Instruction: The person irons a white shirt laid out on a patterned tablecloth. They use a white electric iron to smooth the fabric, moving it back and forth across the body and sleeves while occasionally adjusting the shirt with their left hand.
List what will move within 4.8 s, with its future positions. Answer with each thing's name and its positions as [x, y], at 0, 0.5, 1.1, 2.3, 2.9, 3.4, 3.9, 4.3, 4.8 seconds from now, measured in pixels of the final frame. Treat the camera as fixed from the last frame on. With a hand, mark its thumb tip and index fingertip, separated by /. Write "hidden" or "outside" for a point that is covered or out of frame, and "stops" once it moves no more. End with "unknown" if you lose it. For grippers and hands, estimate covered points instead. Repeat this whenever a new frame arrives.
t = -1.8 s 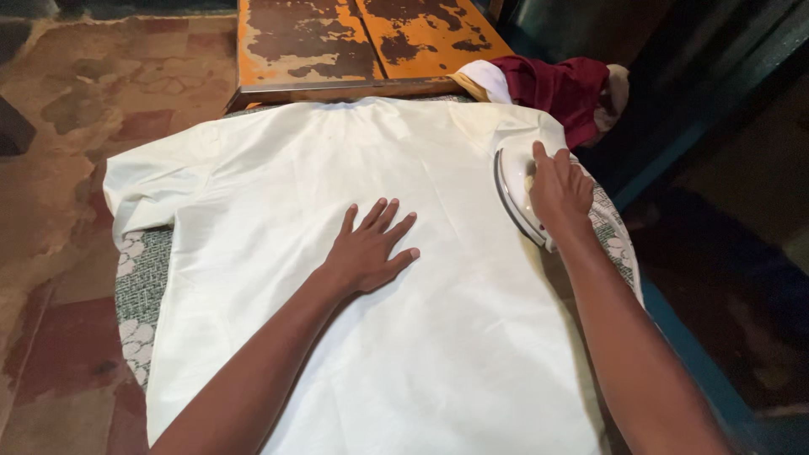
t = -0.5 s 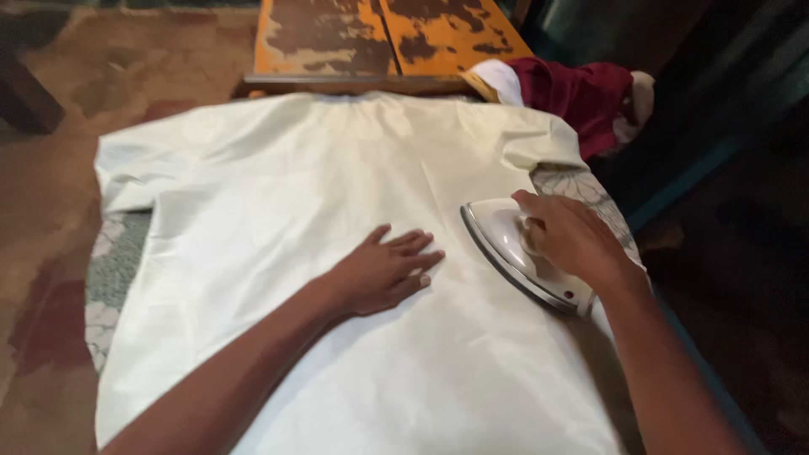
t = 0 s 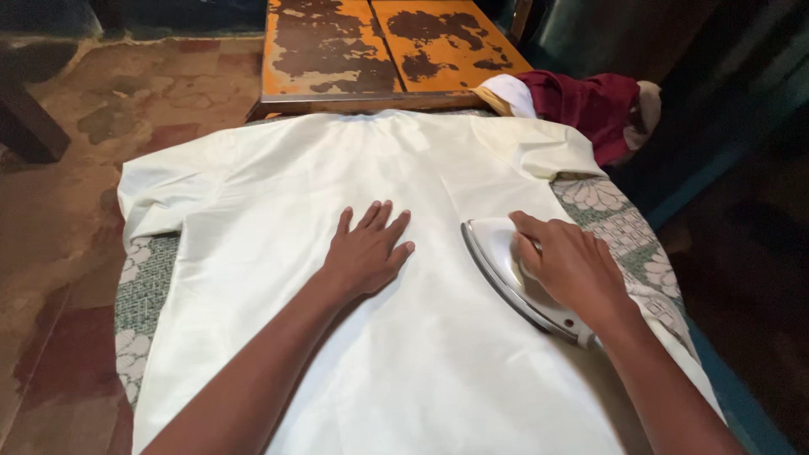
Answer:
white electric iron: [523, 276] [487, 206] [473, 213] [437, 149] [433, 139] [476, 154] [485, 218] [460, 230] [420, 154]
left hand: [410, 245]/[405, 211] [394, 239]/[387, 206] [352, 214]/[340, 182] [395, 230]/[386, 195] [393, 229]/[385, 195] [389, 229]/[380, 194] [380, 227]/[381, 199] [378, 224]/[369, 190] [377, 226]/[366, 188]
right hand: [523, 242]/[520, 219] [482, 169]/[479, 160] [466, 178]/[462, 162] [431, 125]/[426, 110] [422, 105]/[428, 97] [480, 113]/[481, 116] [474, 182]/[472, 164] [455, 208]/[438, 184] [409, 119]/[413, 112]

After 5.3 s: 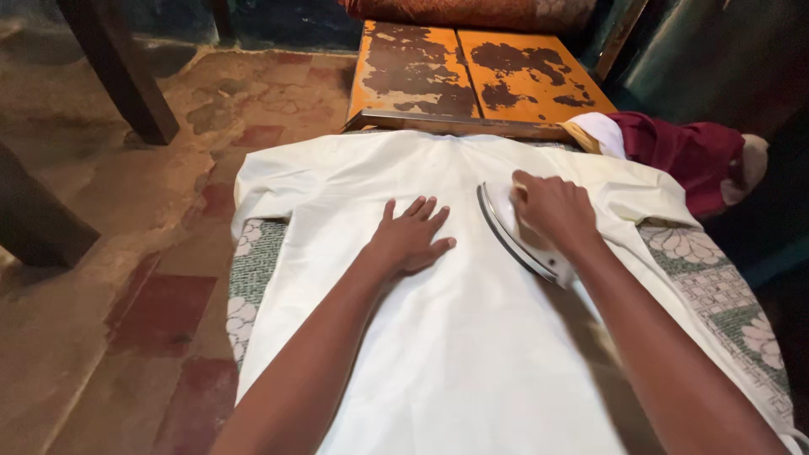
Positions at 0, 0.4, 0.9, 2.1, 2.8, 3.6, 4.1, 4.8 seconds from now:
white electric iron: [522, 233] [538, 282] [502, 261] [352, 241] [354, 248] [359, 315] [360, 328] [503, 323]
left hand: [450, 242]/[445, 208] [371, 199]/[366, 174] [365, 200]/[362, 177] [287, 179]/[273, 187] [274, 167]/[264, 167] [275, 192]/[261, 203] [282, 202]/[260, 203] [369, 202]/[354, 170]
right hand: [517, 195]/[516, 186] [536, 265]/[507, 236] [497, 229]/[487, 211] [339, 219]/[337, 206] [337, 221]/[340, 212] [335, 297]/[371, 281] [330, 314]/[371, 293] [480, 296]/[521, 295]

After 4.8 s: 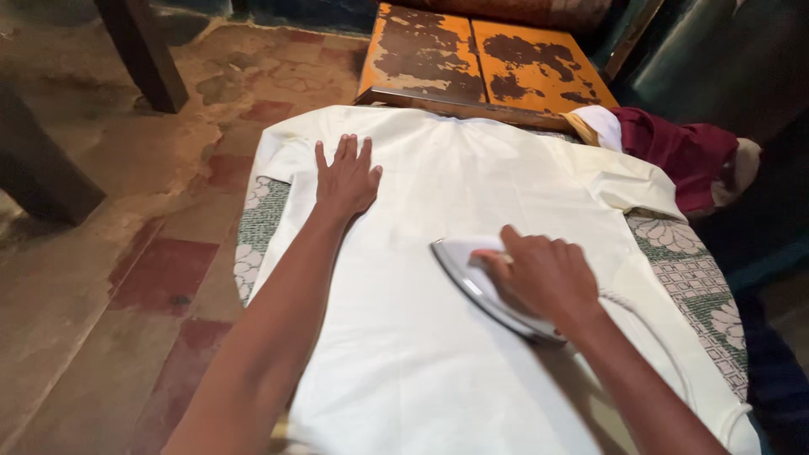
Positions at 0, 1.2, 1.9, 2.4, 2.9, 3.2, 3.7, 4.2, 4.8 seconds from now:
white electric iron: [496, 284] [497, 217] [457, 206] [452, 181] [443, 161] [440, 155] [427, 150] [400, 143] [380, 144]
white short-sleeved shirt: [458, 281] [458, 281] [458, 281] [458, 281] [473, 256] [481, 251] [479, 253] [487, 255] [486, 253]
left hand: [379, 172]/[366, 140] [374, 168]/[359, 141] [388, 174]/[386, 149] [395, 168]/[392, 147] [343, 115]/[339, 109] [347, 108]/[341, 107] [341, 109]/[331, 110] [327, 124]/[309, 125] [314, 117]/[307, 127]
right hand: [476, 257]/[514, 261] [483, 178]/[507, 178] [448, 169]/[459, 165] [445, 141]/[454, 142] [430, 122]/[443, 126] [428, 117]/[439, 115] [413, 113]/[423, 109] [384, 112]/[392, 109] [365, 113]/[375, 108]

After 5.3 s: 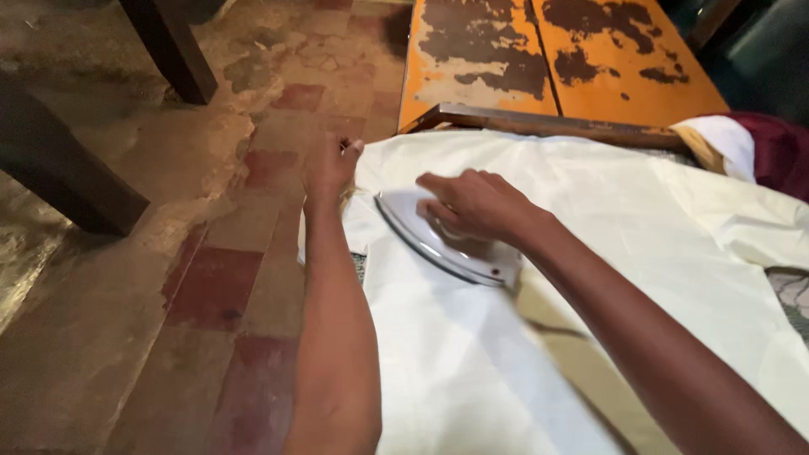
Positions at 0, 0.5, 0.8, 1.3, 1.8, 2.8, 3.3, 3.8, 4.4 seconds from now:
white electric iron: [447, 238] [445, 257] [444, 257] [454, 257] [448, 222] [496, 202] [507, 191] [569, 203] [580, 205]
white short-sleeved shirt: [562, 310] [560, 318] [567, 317] [568, 324] [559, 307] [551, 322] stops
left hand: [361, 147]/[348, 152] [355, 154]/[337, 149] [367, 137]/[359, 137] [349, 167]/[333, 171] [346, 140]/[337, 140] [435, 165]/[447, 142] [447, 174]/[438, 146] [449, 176]/[435, 145] [486, 192]/[481, 154]
right hand: [428, 208]/[426, 192] [427, 233]/[428, 215] [424, 233]/[417, 208] [433, 221]/[445, 210] [430, 184]/[445, 179] [487, 156]/[488, 136] [503, 148]/[509, 143] [565, 159]/[572, 154] [579, 169]/[582, 158]

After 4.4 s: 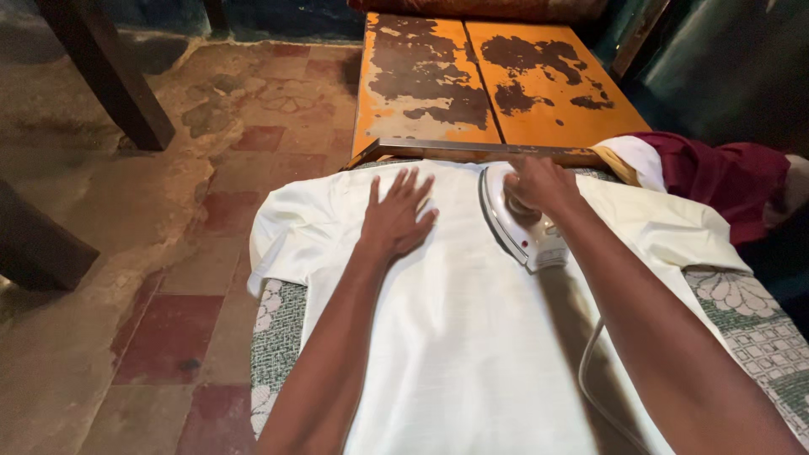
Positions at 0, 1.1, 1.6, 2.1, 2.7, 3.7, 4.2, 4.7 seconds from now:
white electric iron: [520, 216] [623, 282] [644, 304] [659, 335] [677, 441] [733, 346] [719, 330] [693, 351]
left hand: [428, 212]/[420, 177] [430, 222]/[422, 191] [509, 286]/[510, 242] [507, 287]/[506, 242] [539, 415]/[536, 346] [556, 409]/[566, 355] [465, 299]/[464, 264] [443, 283]/[435, 243]
right hand: [512, 182]/[515, 172] [620, 238]/[622, 225] [640, 256]/[645, 239] [651, 293]/[651, 268] [651, 417]/[637, 374] [724, 302]/[733, 287] [701, 294]/[703, 271] [679, 340]/[658, 301]

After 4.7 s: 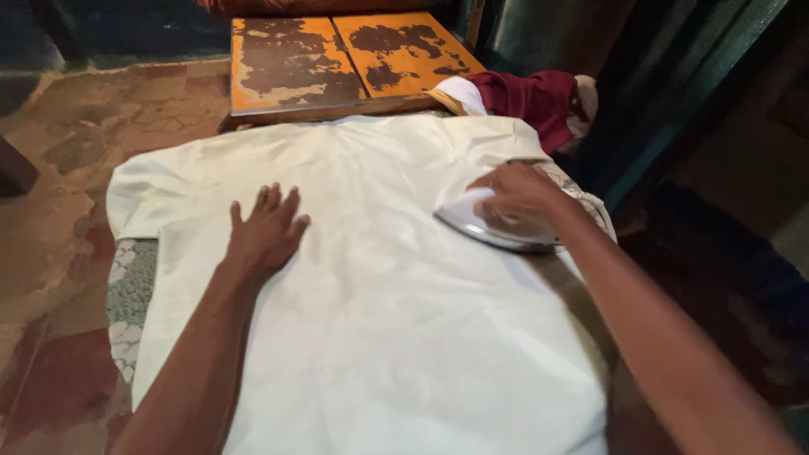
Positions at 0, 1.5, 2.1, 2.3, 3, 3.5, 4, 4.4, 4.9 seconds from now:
white electric iron: [498, 220] [438, 269] [410, 221] [430, 258] [547, 222] [522, 280] [496, 215] [523, 253] [543, 344]
left hand: [305, 221]/[295, 192] [322, 232]/[329, 207] [315, 228]/[322, 206] [316, 228]/[321, 205] [391, 281]/[398, 243] [337, 247]/[336, 214] [335, 242]/[329, 210] stops
right hand: [484, 213]/[471, 192] [413, 257]/[413, 240] [387, 206]/[392, 190] [405, 245]/[407, 225] [522, 190]/[545, 183] [497, 254]/[522, 248] [469, 184]/[491, 173] [520, 229]/[510, 200] [512, 299]/[512, 271]

